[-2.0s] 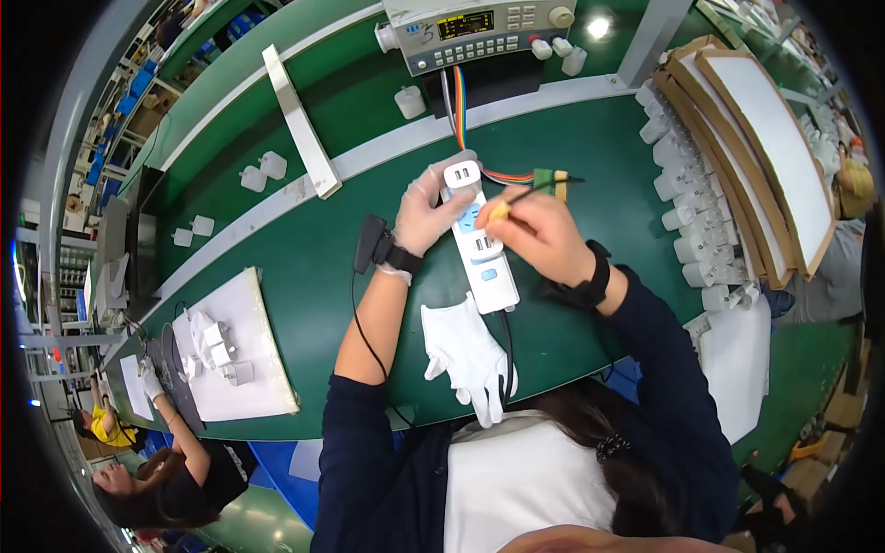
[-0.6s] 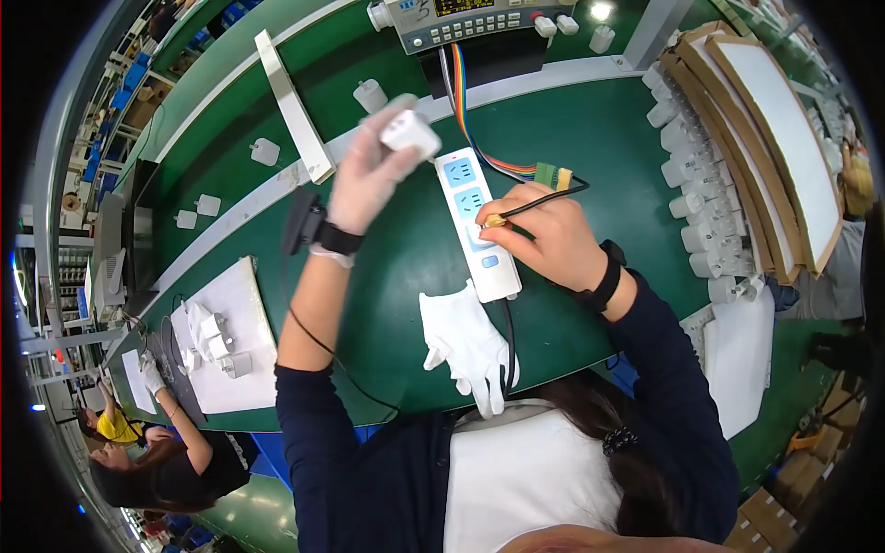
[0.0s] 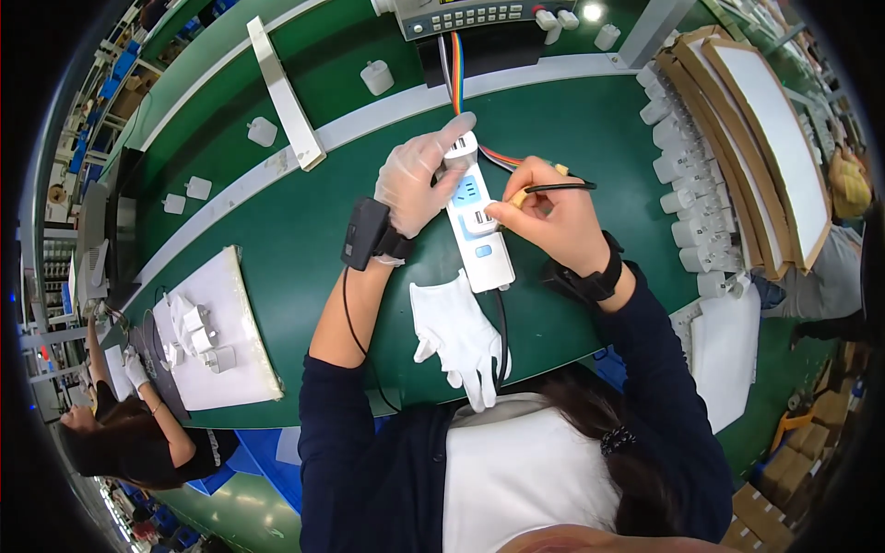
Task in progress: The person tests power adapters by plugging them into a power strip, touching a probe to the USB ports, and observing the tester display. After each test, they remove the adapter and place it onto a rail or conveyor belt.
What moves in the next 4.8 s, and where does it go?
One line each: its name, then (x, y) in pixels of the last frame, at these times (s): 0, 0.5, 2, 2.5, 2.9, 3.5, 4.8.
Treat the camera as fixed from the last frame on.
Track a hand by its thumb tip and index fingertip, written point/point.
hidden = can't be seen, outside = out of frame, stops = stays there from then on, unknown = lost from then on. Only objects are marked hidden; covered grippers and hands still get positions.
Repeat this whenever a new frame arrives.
white USB power adapter: (480, 220) (480, 220) hidden hidden hidden (338, 99) (395, 64)
white USB power adapter: (261, 131) (261, 131) (261, 131) (261, 131) (261, 131) (261, 131) (488, 219)
yellow test probe with black cable: (520, 198) (505, 199) (474, 210) (480, 212) (482, 217) (476, 125) (454, 129)
left hand: (457, 169)/(471, 120) (464, 169)/(472, 115) (472, 240)/(481, 209) (479, 241)/(480, 204) (478, 241)/(481, 204) (352, 108)/(340, 79) (478, 233)/(483, 193)
right hand: (493, 209)/(514, 208) (483, 183)/(504, 192) (460, 201)/(482, 200) (460, 206)/(488, 204) (467, 203)/(496, 205) (469, 140)/(466, 125) (452, 148)/(447, 134)

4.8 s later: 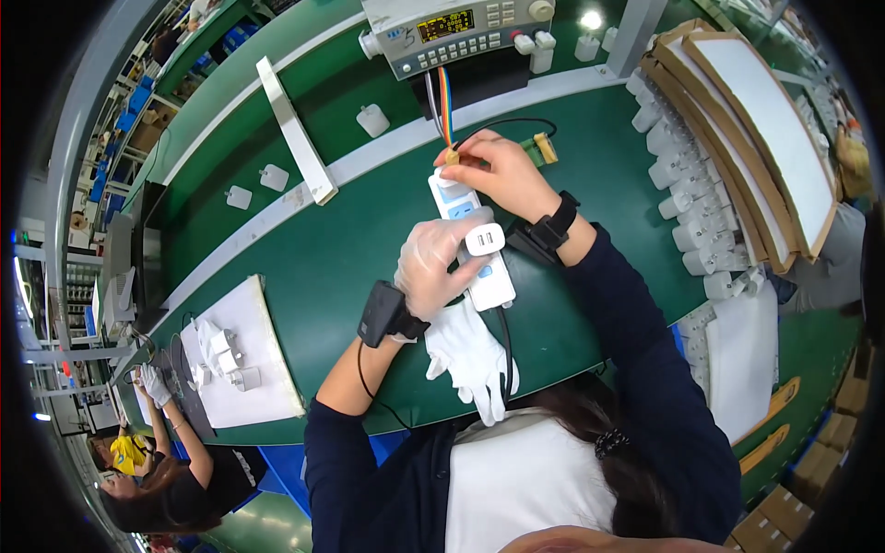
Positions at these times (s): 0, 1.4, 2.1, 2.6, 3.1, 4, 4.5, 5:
white USB power adapter: (449, 180) (452, 175) (399, 98) stops
white USB power adapter: (484, 239) (475, 245) (475, 245) (475, 245) (475, 245) (362, 120) stops
white USB power adapter: (274, 177) (274, 177) (350, 165) (421, 159) (452, 179) stops
white USB power adapter: (238, 198) (238, 198) (238, 198) (238, 198) (238, 198) (238, 198) (326, 206) (460, 225)
yellow test probe with black cable: (451, 156) (489, 214) (486, 233) (483, 227) (482, 231) (469, 156) (464, 160) (455, 151)
left hand: (481, 254)/(481, 215) (461, 186)/(453, 146) (295, 154)/(291, 156) (430, 178)/(420, 148) (460, 198)/(451, 163) (362, 138)/(357, 107) (283, 168)/(280, 157) (466, 243)/(455, 210)
right hand: (449, 175)/(445, 162) (484, 232)/(481, 227) (480, 245)/(476, 238) (477, 243)/(471, 236) (477, 248)/(470, 237) (460, 168)/(463, 170) (458, 173)/(465, 179) (451, 168)/(448, 164)

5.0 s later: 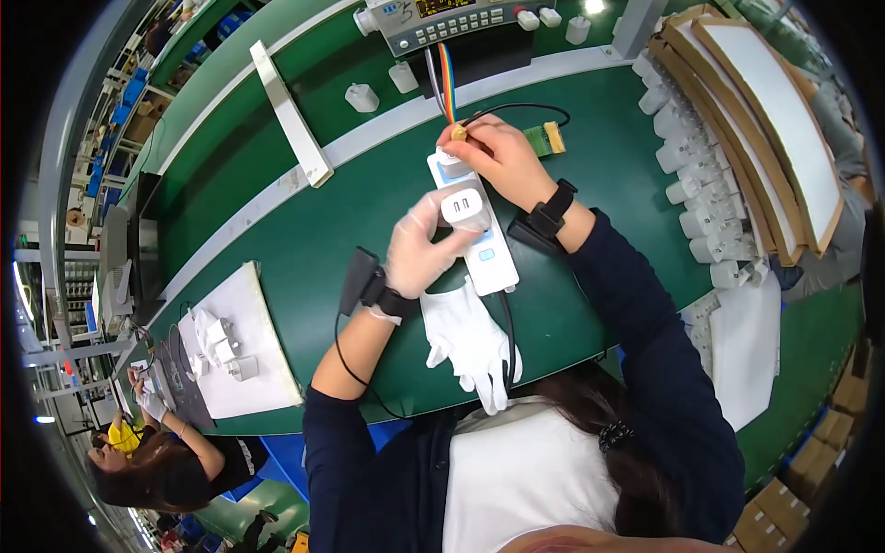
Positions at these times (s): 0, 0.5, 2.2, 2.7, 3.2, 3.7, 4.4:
white USB power adapter: (463, 209) (482, 228) stops
white USB power adapter: hidden hidden hidden hidden (275, 238) (458, 149) (451, 161)
yellow test probe with black cable: (458, 133) (458, 136) (518, 197) (532, 187) (500, 196) (491, 209) (484, 128)
left hand: (469, 227)/(458, 193) (456, 209)/(448, 165) (273, 217)/(274, 203) (214, 344)/(204, 339) (297, 242)/(271, 198) (467, 168)/(449, 132) (487, 241)/(487, 202)
right hand: (454, 150)/(451, 146) (451, 154)/(452, 146) (508, 208)/(503, 206) (518, 197)/(513, 197) (494, 212)/(487, 209) (485, 226)/(477, 218) (479, 150)/(467, 143)

